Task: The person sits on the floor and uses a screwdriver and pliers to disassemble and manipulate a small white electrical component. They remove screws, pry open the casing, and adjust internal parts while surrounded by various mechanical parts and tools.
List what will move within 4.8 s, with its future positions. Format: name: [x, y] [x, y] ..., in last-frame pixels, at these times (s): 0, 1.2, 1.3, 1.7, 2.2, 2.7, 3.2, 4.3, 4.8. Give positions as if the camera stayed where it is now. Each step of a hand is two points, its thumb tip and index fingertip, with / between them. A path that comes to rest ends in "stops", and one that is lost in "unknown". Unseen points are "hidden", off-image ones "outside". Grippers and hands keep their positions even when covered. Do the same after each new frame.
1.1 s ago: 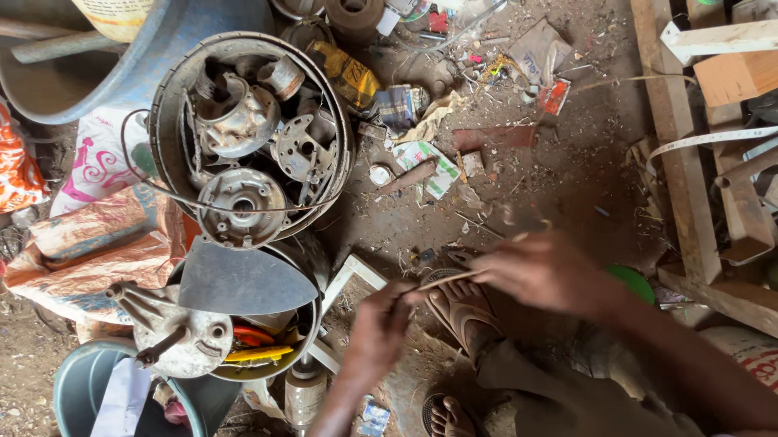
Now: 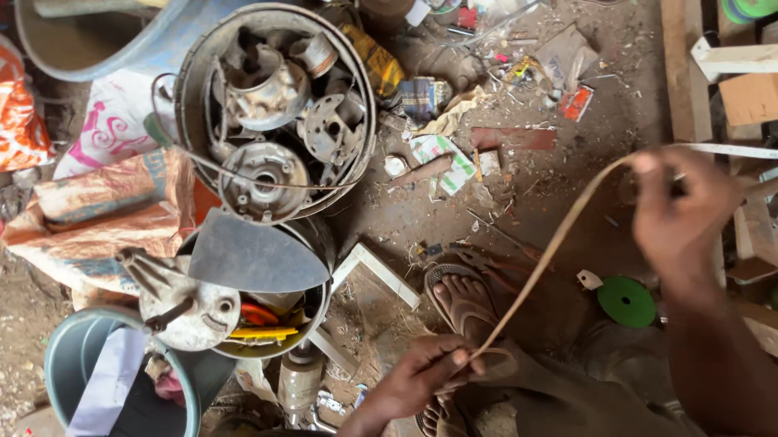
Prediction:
thin tan strap: [553, 246] [436, 335] [456, 339] [438, 317] [452, 301] [491, 311] hidden hidden hidden
left hand: [464, 354]/[476, 372] [389, 300]/[429, 316] [445, 334]/[460, 327] [417, 294]/[421, 276] [462, 329]/[468, 322] [470, 344]/[473, 303] [159, 316]/[167, 304] [282, 392]/[282, 377] [452, 283]/[459, 281]
right hand: [642, 151]/[633, 159] [470, 359]/[461, 353] [473, 323]/[467, 318] [475, 334]/[454, 321] [455, 304]/[442, 291] [517, 302]/[502, 290] [524, 233]/[515, 227] [542, 151]/[544, 143] [554, 176]/[557, 163]

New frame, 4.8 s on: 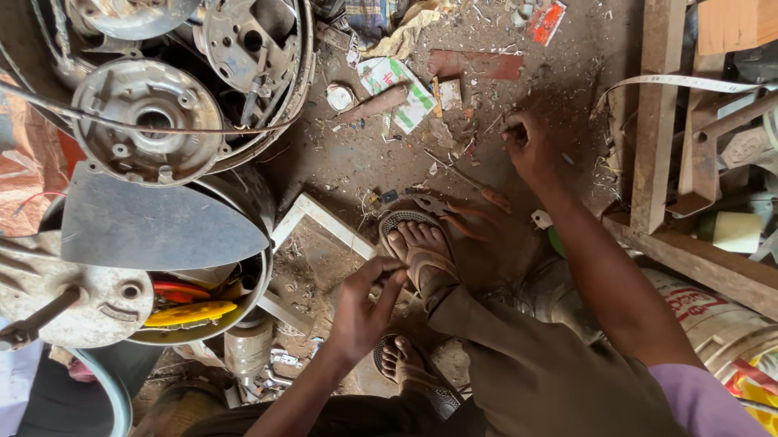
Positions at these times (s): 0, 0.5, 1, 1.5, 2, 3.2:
small flat grey piece: [568, 159] [568, 159] hidden hidden hidden [437, 202]
left hand: [401, 275]/[408, 270] [435, 243]/[438, 237] [428, 244]/[431, 241] [428, 233]/[431, 235] [400, 210]/[407, 235] [383, 202]/[403, 194]
right hand: [506, 134]/[510, 120] [510, 147]/[515, 132] [545, 144]/[549, 136] [523, 159]/[527, 155] [527, 144]/[530, 129] [448, 185]/[435, 184]

